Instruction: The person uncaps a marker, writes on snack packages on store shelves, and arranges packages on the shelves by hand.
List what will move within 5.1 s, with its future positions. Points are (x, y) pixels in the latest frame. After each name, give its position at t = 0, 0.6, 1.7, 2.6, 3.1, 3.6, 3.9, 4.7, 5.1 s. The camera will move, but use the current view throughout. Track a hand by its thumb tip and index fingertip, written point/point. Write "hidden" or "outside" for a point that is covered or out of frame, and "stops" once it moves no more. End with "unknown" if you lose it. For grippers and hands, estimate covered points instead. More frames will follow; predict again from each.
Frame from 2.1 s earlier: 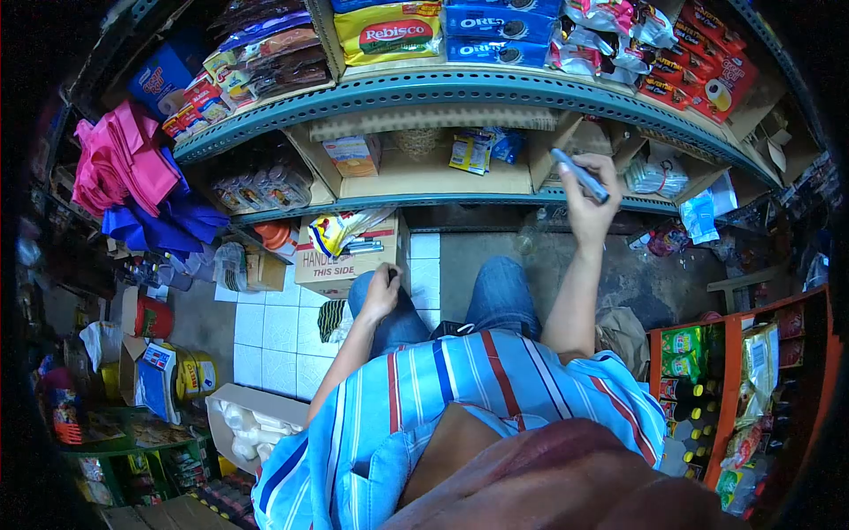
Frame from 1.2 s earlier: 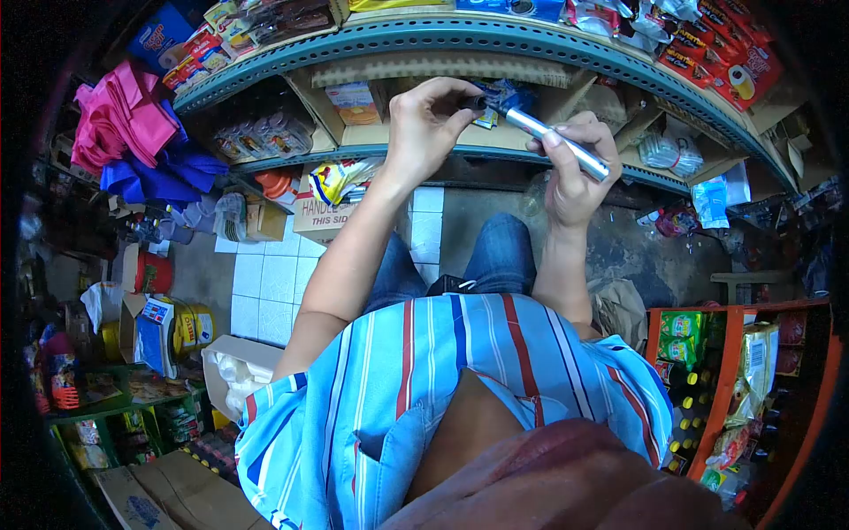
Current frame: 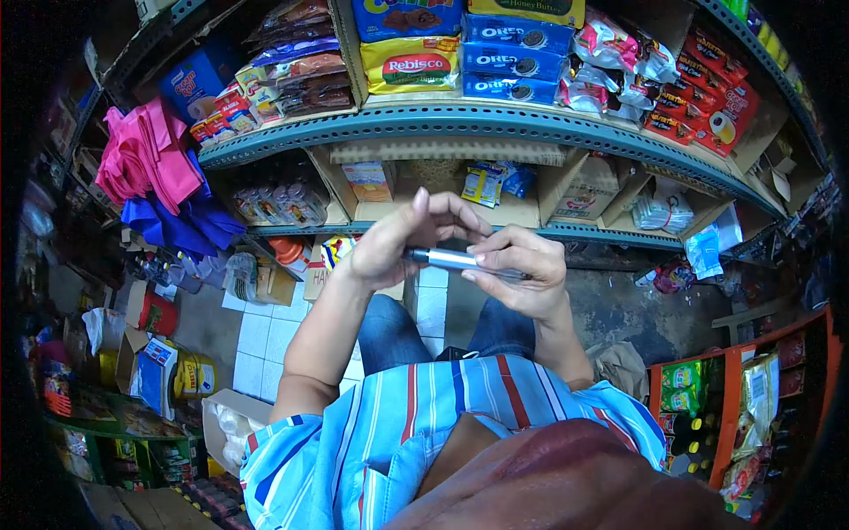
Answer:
silver marker pen: (464, 262) (448, 314) (649, 221) (659, 238) (599, 83) (544, 25) (557, 11) (588, 166) (580, 167)
black marker cap: (418, 254) hidden (637, 181) (654, 207) (575, 84) (517, 32) (533, 18) (570, 171) (563, 168)
yellow Rebisco cracker pack: (525, 8) (525, 8) (525, 8) (525, 8) (525, 8) outside outside (508, 15) (508, 15)
left hand: (416, 185)/(479, 222) (440, 278)/(484, 277) (535, 117)/(553, 81) (512, 102)/(524, 73) (514, 45)/(495, 13) (509, 50)/(492, 20) (508, 52)/(493, 22) (479, 107)/(464, 86) (462, 129)/(449, 100)
right hand: (468, 279)/(474, 263) (459, 330)/(454, 315) (646, 239)/(657, 214) (642, 230)/(655, 230) (592, 62)/(589, 49) (557, 8)/outside (573, 3)/outside (587, 144)/(587, 122) (580, 152)/(590, 123)

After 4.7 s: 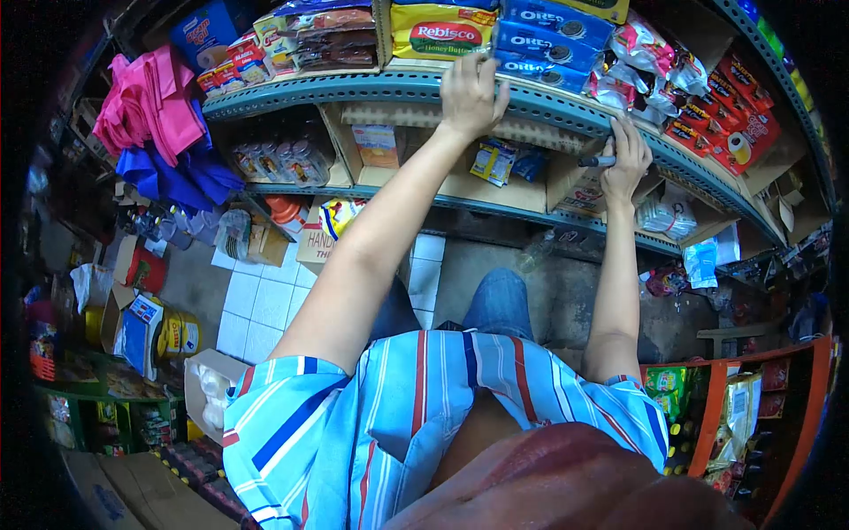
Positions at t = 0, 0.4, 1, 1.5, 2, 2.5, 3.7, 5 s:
left hand: (508, 85)/(497, 61) (488, 103)/(479, 73) (471, 60)/(439, 31) (470, 63)/(446, 37) (469, 65)/(455, 58) (475, 111)/(463, 77) (464, 121)/(460, 81) (440, 104)/(451, 63)

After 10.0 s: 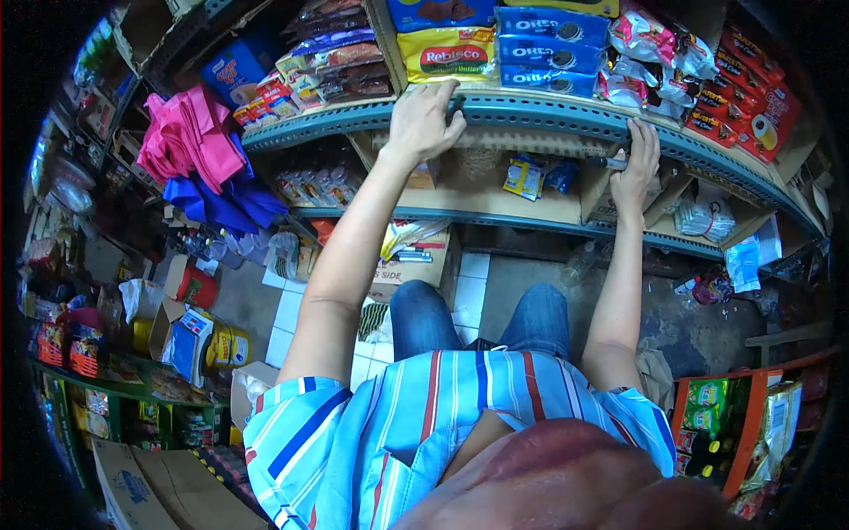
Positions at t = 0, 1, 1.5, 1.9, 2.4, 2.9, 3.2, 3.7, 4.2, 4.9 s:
yellow Rebisco cracker pack: (564, 4) outside outside outside outside outside outside outside outside outside
left hand: (462, 113)/(454, 78) outside outside outside outside (539, 6)/outside (526, 1)/outside outside outside outside

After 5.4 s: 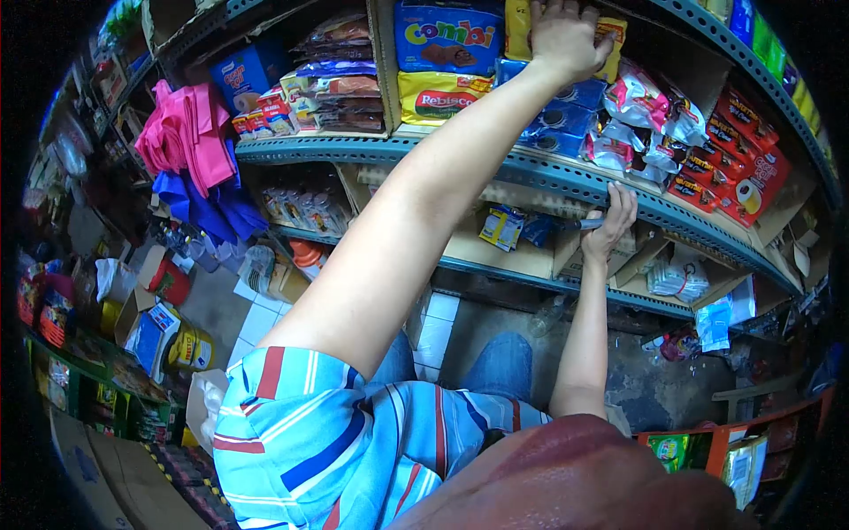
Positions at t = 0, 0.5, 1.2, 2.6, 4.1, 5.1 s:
left hand: (611, 38)/(590, 14) (611, 43)/(591, 16) (610, 44)/(590, 15) (608, 42)/(589, 12) (626, 118)/(641, 111) (628, 125)/(636, 116)

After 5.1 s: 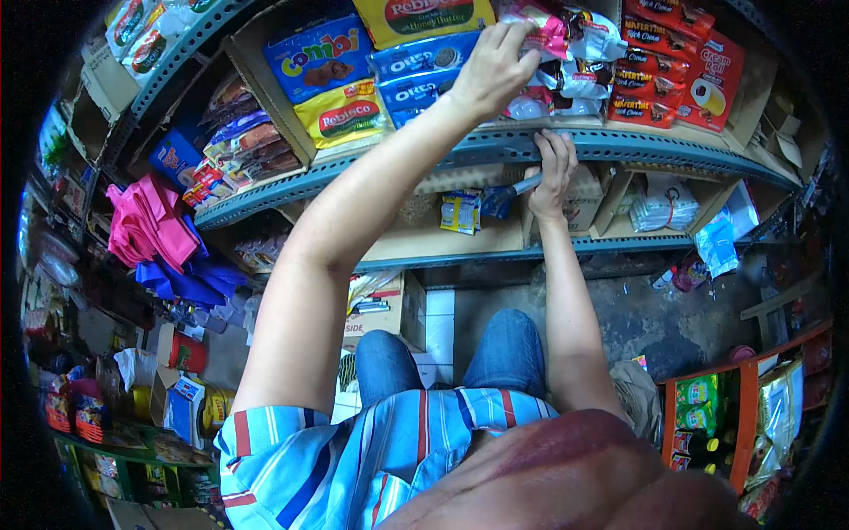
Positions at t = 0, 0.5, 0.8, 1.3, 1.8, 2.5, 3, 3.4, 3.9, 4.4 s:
silver marker pen: (528, 183) (528, 183) (527, 183) (526, 183) (528, 184) (526, 184) (525, 183) (526, 183) (528, 186) (544, 169)
black marker cap: (505, 192) (504, 193) (505, 191) (505, 191) (506, 193) (505, 194) (504, 193) (504, 192) (506, 193) (518, 174)
left hand: (524, 65)/(528, 52) (551, 52)/(551, 21) (580, 50)/(577, 35) (585, 46)/(586, 35) (568, 86)/(570, 71) (496, 135)/(509, 91) outside outside outside (203, 57)/(178, 22)
right hand: (530, 162)/(538, 135) (528, 161)/(538, 135) (529, 161)/(536, 134) (530, 159)/(536, 133) (529, 163)/(536, 135) (527, 163)/(535, 132) (525, 165)/(537, 133) (528, 164)/(537, 134) (538, 167)/(539, 134) (565, 169)/(535, 137)

